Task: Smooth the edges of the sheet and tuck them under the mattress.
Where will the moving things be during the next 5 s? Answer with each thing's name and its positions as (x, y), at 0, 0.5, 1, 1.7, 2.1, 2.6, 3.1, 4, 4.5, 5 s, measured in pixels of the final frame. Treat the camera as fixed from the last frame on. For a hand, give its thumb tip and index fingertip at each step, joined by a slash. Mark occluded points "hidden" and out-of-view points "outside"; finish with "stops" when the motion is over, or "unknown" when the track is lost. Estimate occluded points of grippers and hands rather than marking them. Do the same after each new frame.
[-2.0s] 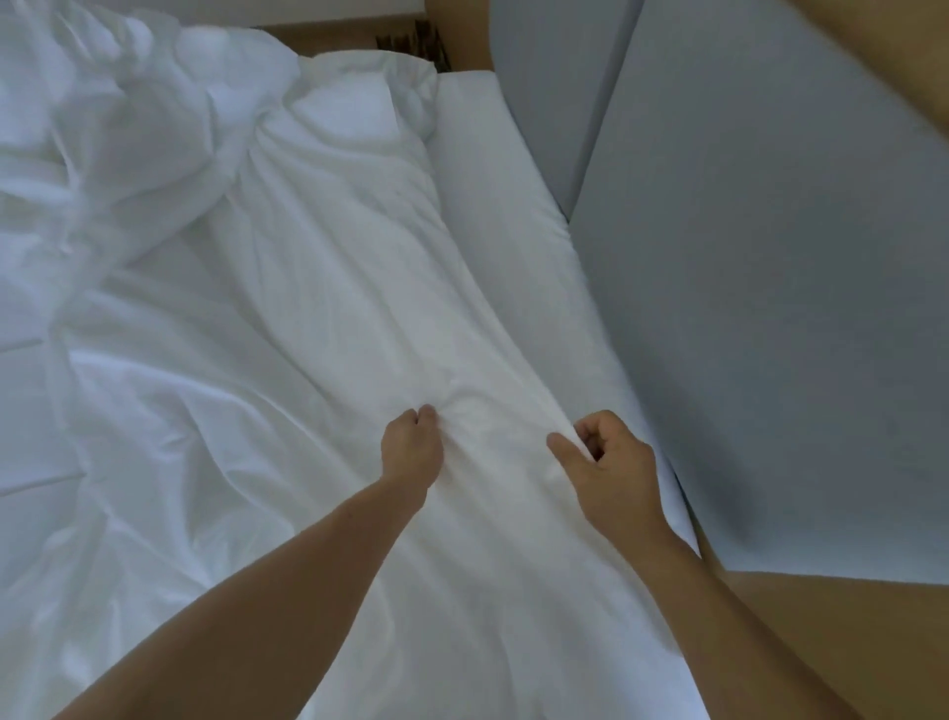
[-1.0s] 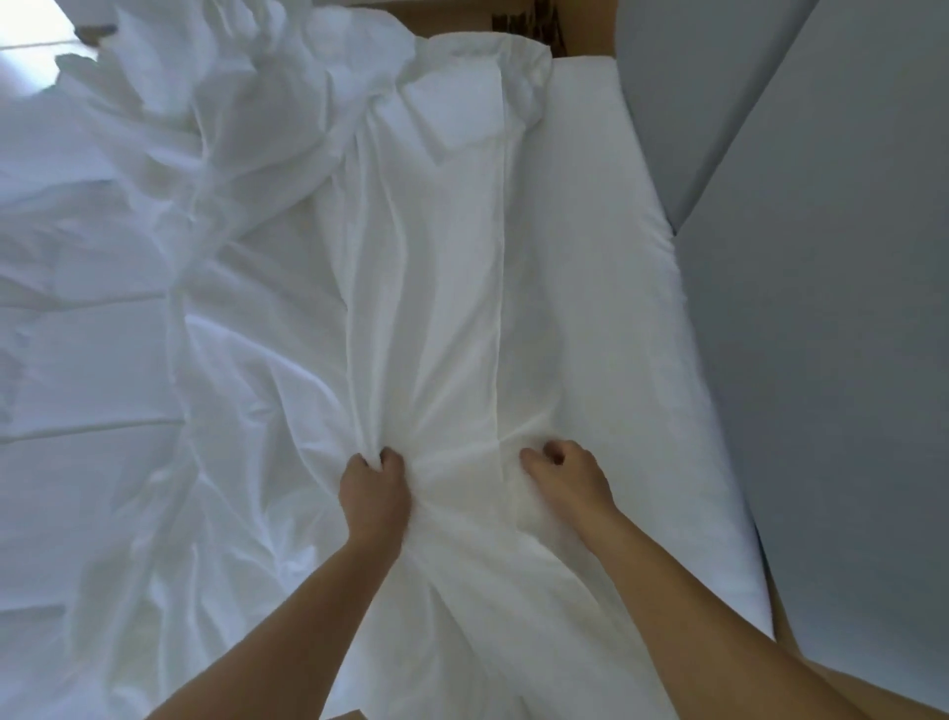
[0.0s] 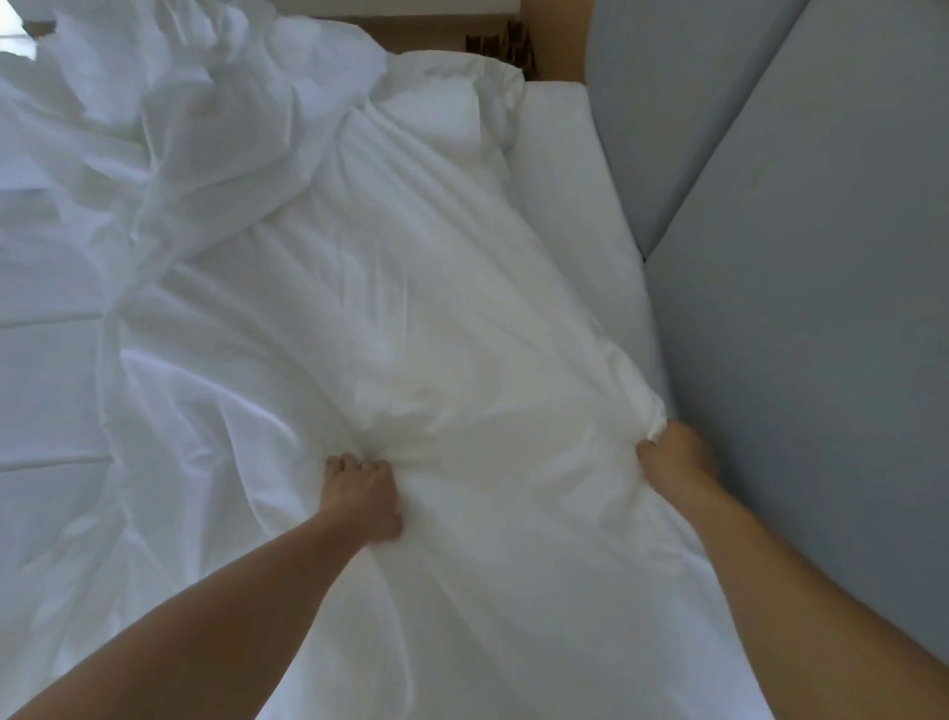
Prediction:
white sheet (duvet cover): (371, 356) (342, 321) (313, 298) (353, 311) (400, 309) (393, 318) (412, 326) (407, 403) (378, 451) (394, 454)
left hand: (399, 512)/(380, 460) (490, 329)/(462, 361) (466, 385)/(470, 384) (422, 393)/(349, 386) (434, 458)/(385, 393) (409, 463)/(394, 404) (360, 486)/(340, 463) (242, 585)/(193, 606) (72, 644)/(54, 606) outside/(178, 695)
right hand: (647, 445)/(654, 443) (524, 540)/(533, 507) (488, 554)/(496, 520) (575, 369)/(582, 353) (640, 288)/(650, 286) (602, 412)/(665, 401) (616, 438)/(655, 379) (456, 627)/(491, 562) (489, 643)/(512, 576) outside/(436, 690)

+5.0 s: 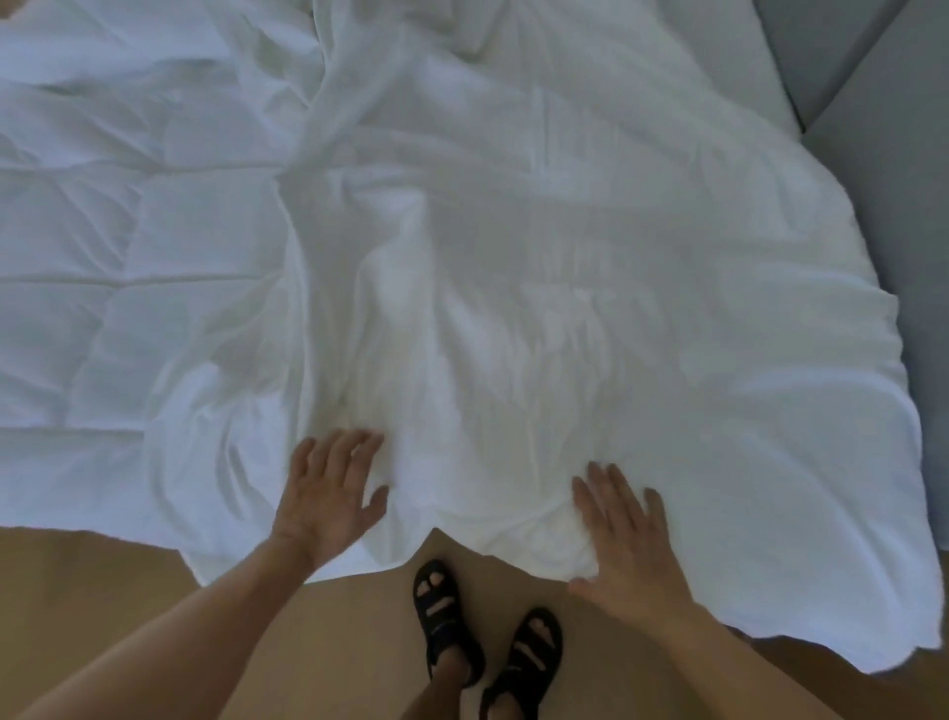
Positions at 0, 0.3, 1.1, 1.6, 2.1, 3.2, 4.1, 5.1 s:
white sheet (duvet cover): (564, 252) (562, 273) (459, 296) (486, 295) (490, 231) (380, 139) (318, 184) (277, 221)
left hand: (386, 484)/(369, 433) (340, 524)/(334, 426) (185, 466)/(199, 428) (206, 445)/(175, 408) (265, 441)/(267, 408) (201, 221)/(231, 227) (162, 408)/(202, 411) (101, 369)/(135, 387)
right hand: (567, 610)/(577, 485) (631, 552)/(620, 492) (842, 533)/(827, 488) (724, 571)/(714, 522) (566, 512)/(556, 488) (475, 308)/(497, 319) (317, 399)/(382, 362) (445, 361)/(469, 354)

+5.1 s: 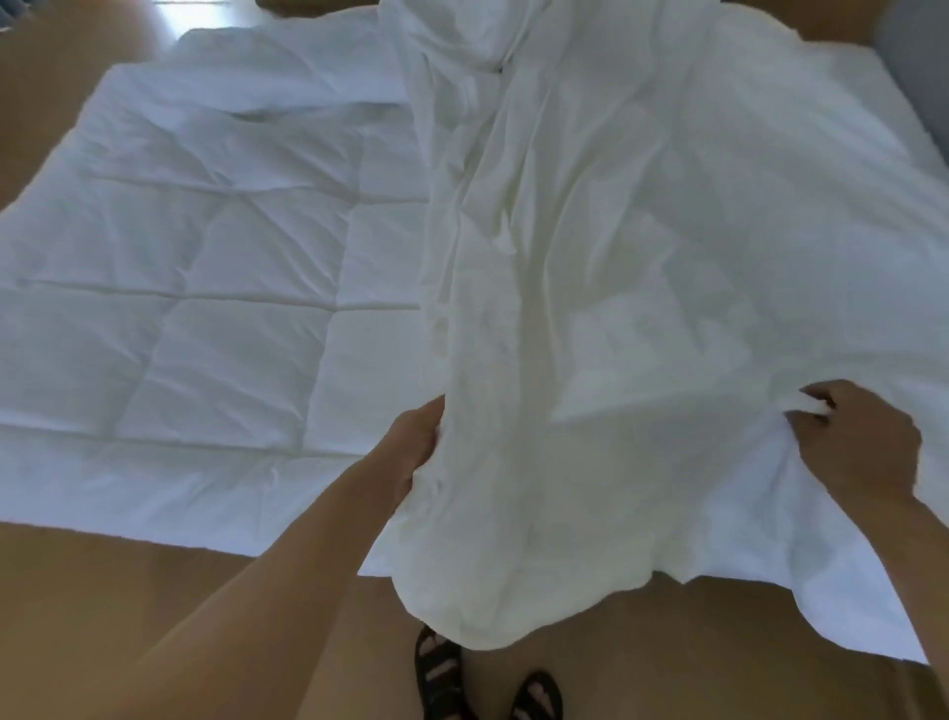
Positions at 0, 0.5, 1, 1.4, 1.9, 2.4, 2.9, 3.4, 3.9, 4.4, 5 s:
white sheet (duvet cover): (652, 267) (691, 296) (637, 290) (591, 288) (557, 286) (527, 302) (483, 275) (409, 283) (414, 237) (358, 229) (266, 213)
white quilted duvet: (222, 297) (222, 297) (191, 280) (178, 295) (186, 291) (176, 294) (163, 250) (137, 280) (150, 254) (148, 222) (126, 209)
left hand: (464, 400)/(478, 418) (579, 537)/(579, 532) (314, 444)/(291, 474) (312, 444)/(328, 457) (296, 447)/(307, 450) (287, 433)/(297, 433) (131, 345)/(144, 367) (156, 390)/(173, 387) (95, 386)/(127, 403) (83, 371)/(94, 375) (36, 327)/(54, 358)
right hand: (796, 409)/(810, 403) (795, 456)/(775, 470) (867, 437)/(861, 453) (594, 499)/(615, 423) (633, 495)/(646, 407) (478, 478)/(489, 420) (617, 413)/(632, 375) (349, 437)/(361, 373) (425, 368)/(427, 364) (354, 383)/(385, 372) (295, 316)/(294, 297)

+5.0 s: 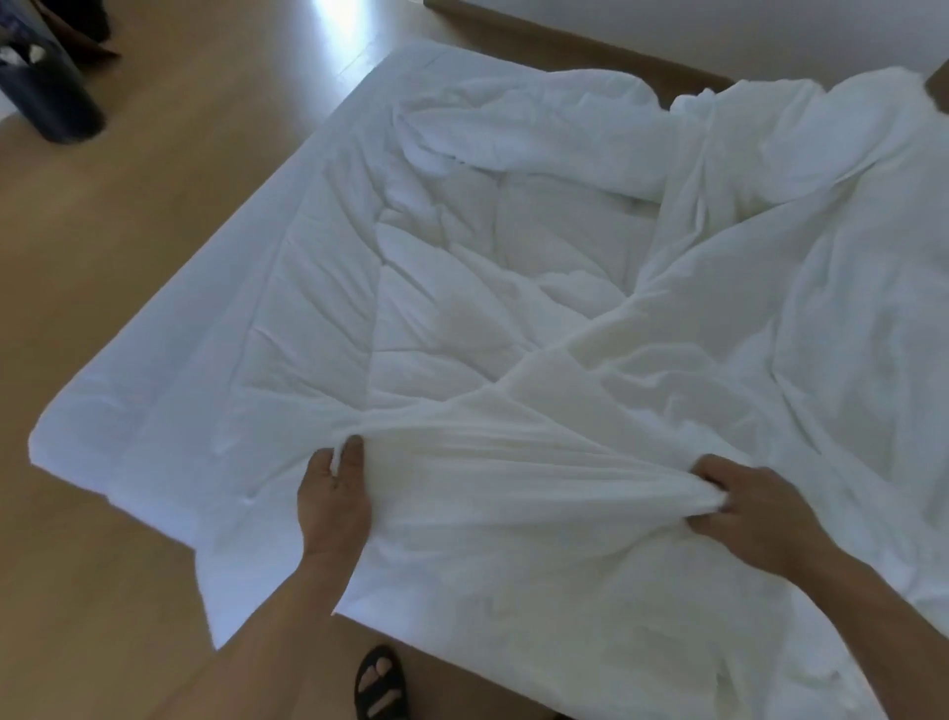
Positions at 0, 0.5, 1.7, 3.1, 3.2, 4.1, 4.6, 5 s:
white sheet (duvet cover): (727, 408) (691, 400) (673, 369) (621, 279) (630, 302) (576, 392) (537, 368) (474, 314)
white quilted duvet: (430, 282) (415, 292) (443, 277) (362, 170) (362, 170) (366, 142) (325, 143) (355, 125)
left hand: (347, 435)/(352, 474) (405, 543)/(407, 553) (444, 488)/(429, 498) (371, 264)/(378, 303) (404, 303)/(401, 323) (312, 369)/(352, 319) (314, 419)/(283, 399) (268, 304)/(305, 305)
right hand: (688, 521)/(696, 500) (529, 455)/(532, 411) (557, 420)/(561, 429) (315, 364)/(317, 359) (277, 363)/(314, 364) (317, 522)/(380, 594) (155, 372)/(194, 386) (115, 268)/(163, 278)

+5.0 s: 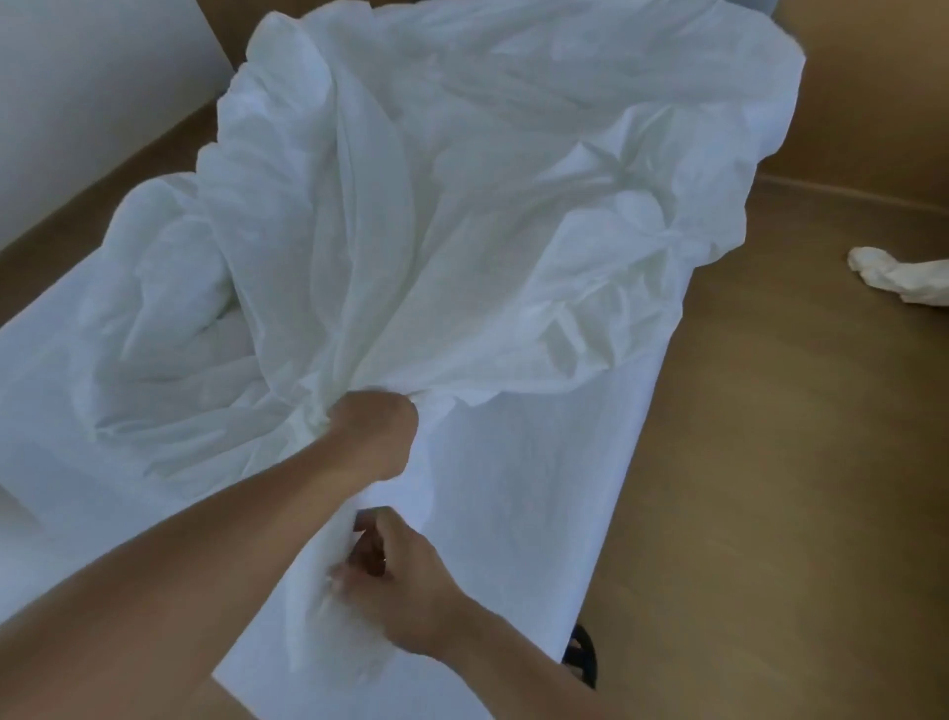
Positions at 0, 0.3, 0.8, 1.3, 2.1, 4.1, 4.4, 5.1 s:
white sheet (duvet cover): (489, 193) (534, 143) (535, 110) (486, 173) (495, 123) (442, 236) (447, 205) (410, 246)
white quilted duvet: (185, 349) (201, 285) (201, 274) (169, 318) (183, 273) hidden (168, 355) (120, 376)
left hand: (385, 446)/(389, 418) (413, 282)/(416, 281) (398, 250)/(405, 252) (435, 350)/(467, 310) (433, 244)/(473, 229) unknown
right hand: (336, 568)/(344, 538) (488, 382)/(528, 350) (517, 301)/(512, 334) (597, 535)/(589, 519) (527, 406)/(520, 341) (502, 423)/(497, 458) (489, 373)/(525, 427) (481, 486)/(495, 517)

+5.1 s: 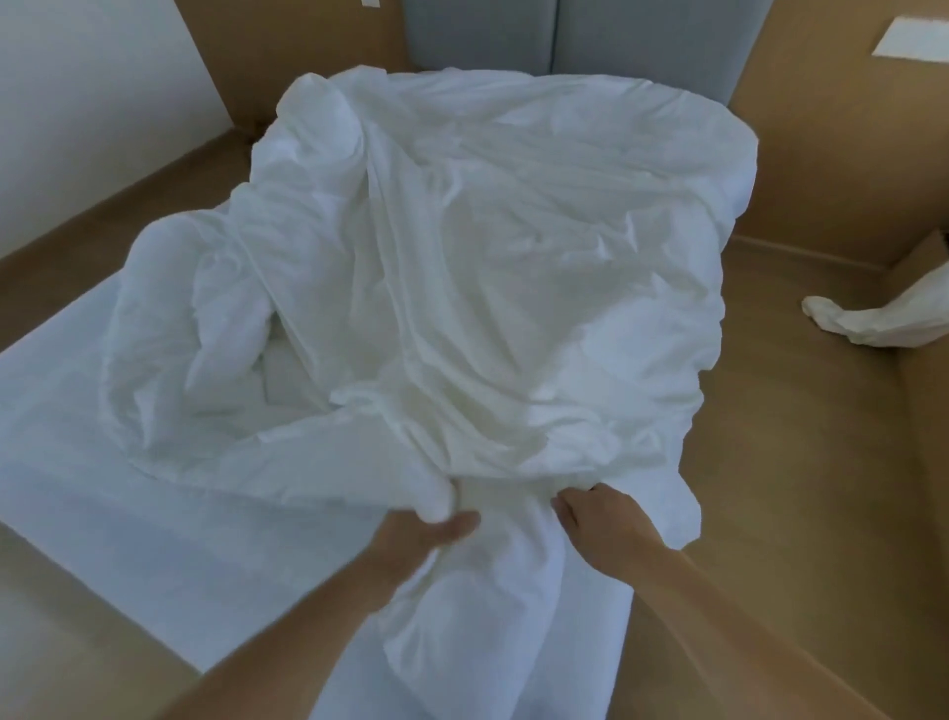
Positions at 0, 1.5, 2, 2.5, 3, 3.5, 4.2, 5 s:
white sheet (duvet cover): (497, 275) (529, 268) (515, 256) (507, 243) (526, 243) (539, 255) (534, 286) (604, 273)
white quilted duvet: (230, 386) (317, 415) (315, 410) (312, 403) (323, 397) (442, 507) (428, 525) (440, 496)
left hand: (494, 511)/(449, 516) (573, 491)/(579, 462) unknown
right hand: (557, 492)/(569, 522) (611, 469)/(604, 480) (611, 439)/(609, 470) (617, 440)/(610, 469) (616, 423)/(615, 450) (610, 465)/(590, 484) (588, 524)/(560, 493) (486, 518)/(489, 557)

